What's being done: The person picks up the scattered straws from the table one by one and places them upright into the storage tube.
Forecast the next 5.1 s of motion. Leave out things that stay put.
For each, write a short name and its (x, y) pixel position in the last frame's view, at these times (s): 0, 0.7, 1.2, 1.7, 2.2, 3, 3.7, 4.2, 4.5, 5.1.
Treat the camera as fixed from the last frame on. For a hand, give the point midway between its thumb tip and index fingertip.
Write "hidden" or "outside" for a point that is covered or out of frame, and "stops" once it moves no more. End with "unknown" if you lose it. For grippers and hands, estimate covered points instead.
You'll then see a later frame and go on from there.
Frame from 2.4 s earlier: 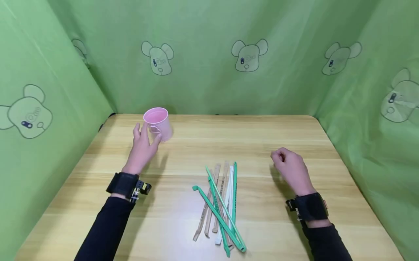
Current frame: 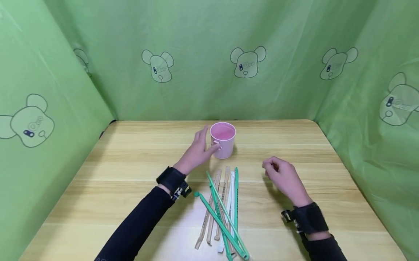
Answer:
white wrapped straw: (232, 203) (232, 203) (232, 203) (232, 203) (232, 205) (234, 205) (245, 120) (236, 123) (231, 131) (213, 132)
brown paper-wrapped straw: (208, 212) (208, 212) (208, 212) (208, 212) (207, 213) (208, 213) (204, 210) (204, 210) (205, 209) (195, 197)
left hand: (214, 134) (197, 182) (204, 201) (208, 192) (213, 205) (211, 207) (207, 207) (207, 206) (206, 205) (194, 200)
right hand: (265, 164) (267, 169) (256, 177) (232, 195) (233, 195) (230, 189) (243, 124) (237, 121) (239, 124) (241, 159)

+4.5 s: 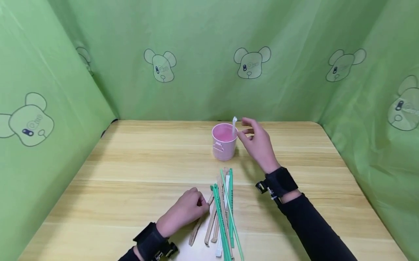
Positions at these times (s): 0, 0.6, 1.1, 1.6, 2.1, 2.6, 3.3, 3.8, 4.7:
white wrapped straw: (234, 133) (214, 134) stops
brown paper-wrapped straw: (206, 212) (196, 200) (182, 178) (189, 140) (199, 131) (207, 134) (217, 137) stops
light green straw in clear wrapper: (230, 213) (230, 213) (230, 213) (230, 213) (230, 213) (230, 213) (232, 215) (237, 213) (250, 160)
left hand: (207, 208) (195, 203) (178, 181) (191, 148) (210, 134) (217, 139) (216, 142) (203, 167) (201, 206)
right hand: (242, 126) (244, 162) (238, 178) (237, 187) (237, 191) (232, 193) (228, 204) (231, 204) (246, 165)

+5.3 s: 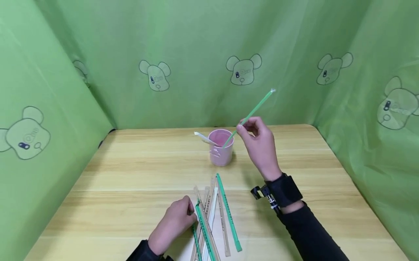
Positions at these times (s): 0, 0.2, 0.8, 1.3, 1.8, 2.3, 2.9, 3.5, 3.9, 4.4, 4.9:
light green straw in clear wrapper: (248, 118) (253, 114) (238, 139) (241, 135) stops
green wrapped straw: (197, 241) (190, 239) (183, 239) (182, 235) (180, 224) (197, 185) (200, 151) (211, 144) (216, 144) (208, 140) (208, 140)
green wrapped straw: (228, 211) (228, 211) (228, 211) (228, 211) (228, 211) (230, 204) (231, 204) (231, 205) (234, 206) (236, 205) (237, 194)
left hand: (196, 214) (194, 215) (194, 214) (192, 209) (188, 195) (189, 165) (187, 152) (201, 142) (207, 142) (204, 166) (201, 211)
right hand: (243, 125) (245, 121) (235, 139) (239, 160) (230, 193) (225, 200) (225, 206) (226, 206) (231, 203) (235, 195) (236, 195)

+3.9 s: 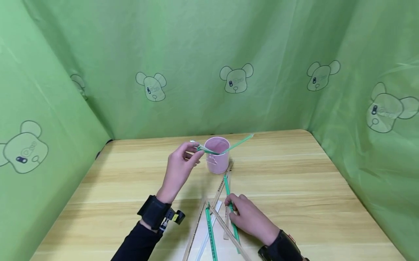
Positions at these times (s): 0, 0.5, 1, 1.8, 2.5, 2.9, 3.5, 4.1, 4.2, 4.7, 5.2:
green wrapped straw: (209, 152) (199, 146) stops
green wrapped straw: (232, 212) (234, 211) (234, 200) (241, 140) (224, 148) (230, 148) stops
brown paper-wrapped straw: (194, 231) (194, 231) (190, 231) (190, 226) (189, 227) (187, 229) (187, 228) (191, 183) (190, 171) (196, 143) (201, 144)
left hand: (203, 149) (201, 173) (199, 219) (198, 220) (198, 220) (197, 220) (195, 218) (197, 174) (196, 168) (200, 143) (203, 144)
right hand: (229, 209) (232, 201) (233, 202) (233, 148) (222, 153) (228, 157) (227, 186) stops

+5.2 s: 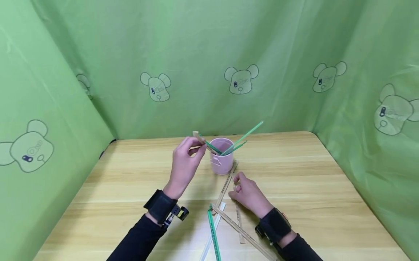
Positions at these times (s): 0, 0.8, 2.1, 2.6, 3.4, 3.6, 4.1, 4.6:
brown paper-wrapped straw: (207, 145) (221, 152) stops
brown paper-wrapped straw: (238, 210) (240, 208) (242, 206) (242, 191) (260, 159) (263, 147) (253, 130) (243, 130)
green wrapped straw: (214, 238) (214, 238) (197, 235) (193, 237) (189, 234) stops
brown paper-wrapped straw: (225, 188) (225, 188) (227, 186) (234, 184) (235, 188) (232, 191) stops
left hand: (208, 145) (206, 177) (212, 213) (212, 216) (211, 218) (211, 217) stops
right hand: (234, 187) (238, 188) (241, 183) (248, 171) (264, 153) (267, 144) (256, 128) (245, 130)

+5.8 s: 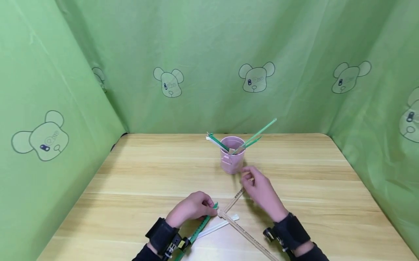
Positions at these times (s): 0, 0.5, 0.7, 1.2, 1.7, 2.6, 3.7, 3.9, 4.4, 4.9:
green wrapped straw: (197, 233) (193, 230) (192, 226) (197, 159) (204, 144) (219, 161) (223, 151) stops
brown paper-wrapped straw: (249, 237) (249, 237) (249, 237) (249, 237) (249, 237) (249, 237) (249, 237) (249, 237) (246, 231) (251, 218)
left hand: (217, 212) (216, 210) (215, 196) (183, 145) (191, 139) (215, 160) (220, 147) (219, 147) (205, 174) (212, 222)
right hand: (242, 175) (235, 202) (234, 202) (233, 200) (233, 200) (232, 201) (232, 202) (233, 202) (236, 221) (241, 194)

